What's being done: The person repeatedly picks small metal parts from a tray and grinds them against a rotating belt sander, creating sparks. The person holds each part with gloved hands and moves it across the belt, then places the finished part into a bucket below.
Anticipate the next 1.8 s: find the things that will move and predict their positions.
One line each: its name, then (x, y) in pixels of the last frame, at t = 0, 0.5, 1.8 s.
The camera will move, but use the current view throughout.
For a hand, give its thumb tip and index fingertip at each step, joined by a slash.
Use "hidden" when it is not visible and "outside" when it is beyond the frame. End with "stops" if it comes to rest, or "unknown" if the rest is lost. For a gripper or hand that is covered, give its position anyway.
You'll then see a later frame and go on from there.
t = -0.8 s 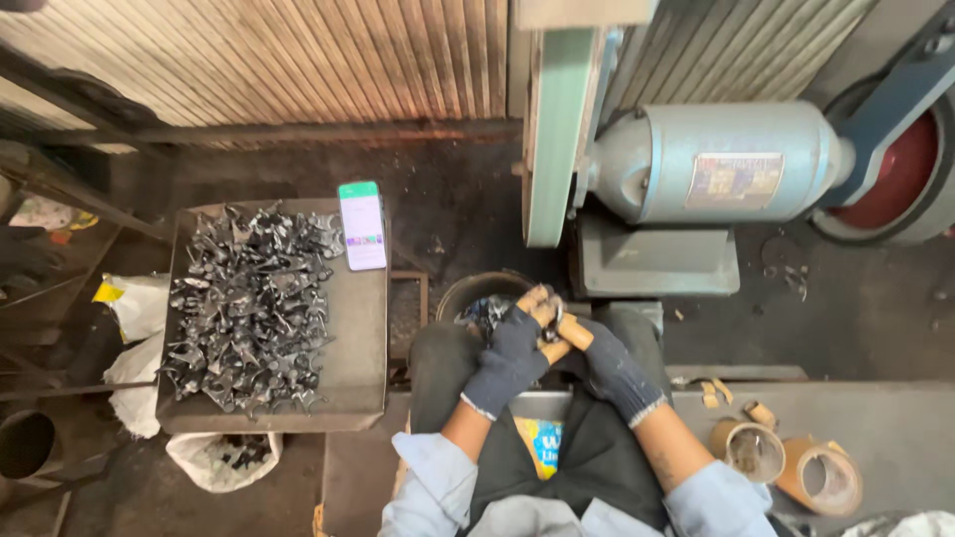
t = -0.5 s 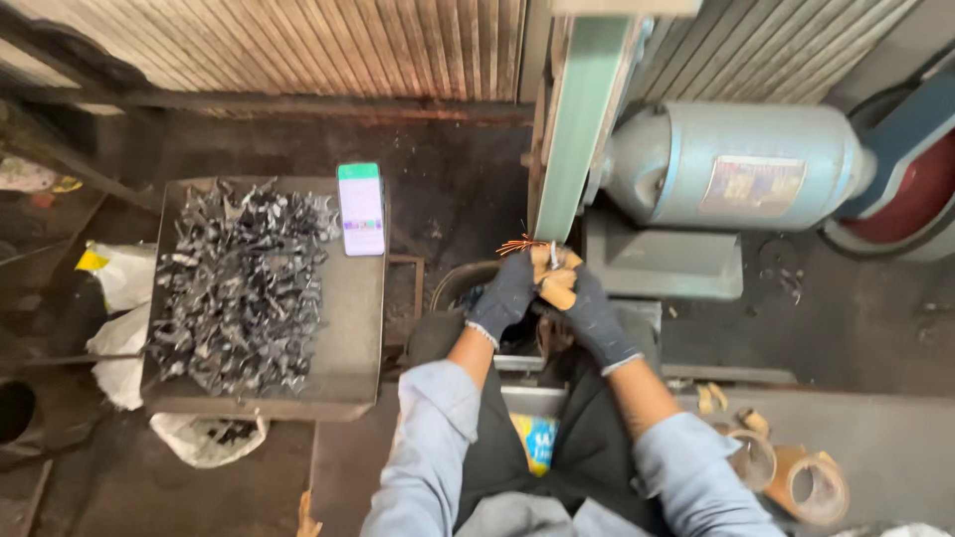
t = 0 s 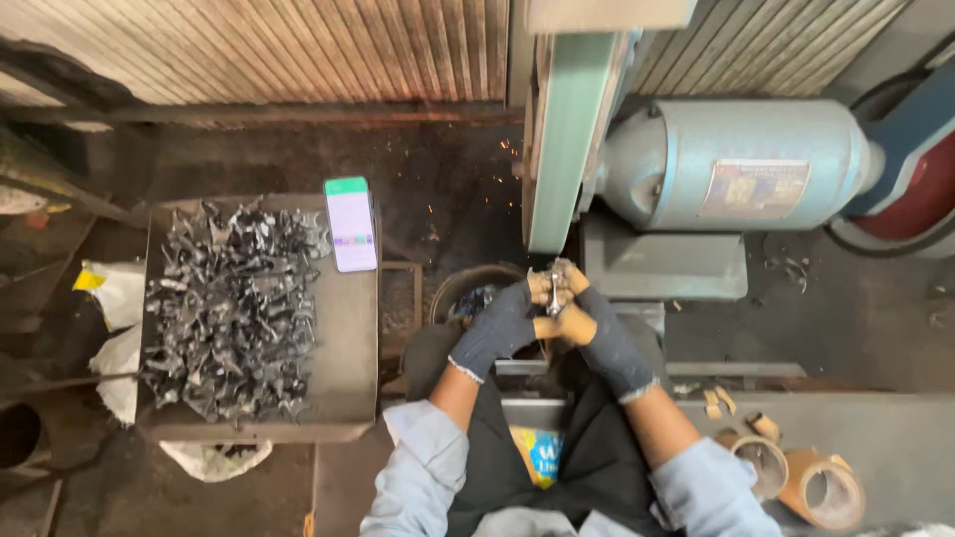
small shiny metal part: (555, 289) (547, 258) hidden
left hand: (561, 315)/(568, 280) (538, 300)/(547, 289) (322, 293)/(323, 291)
right hand: (554, 307)/(547, 279) (548, 265)/(536, 266) (509, 344)/(516, 314)

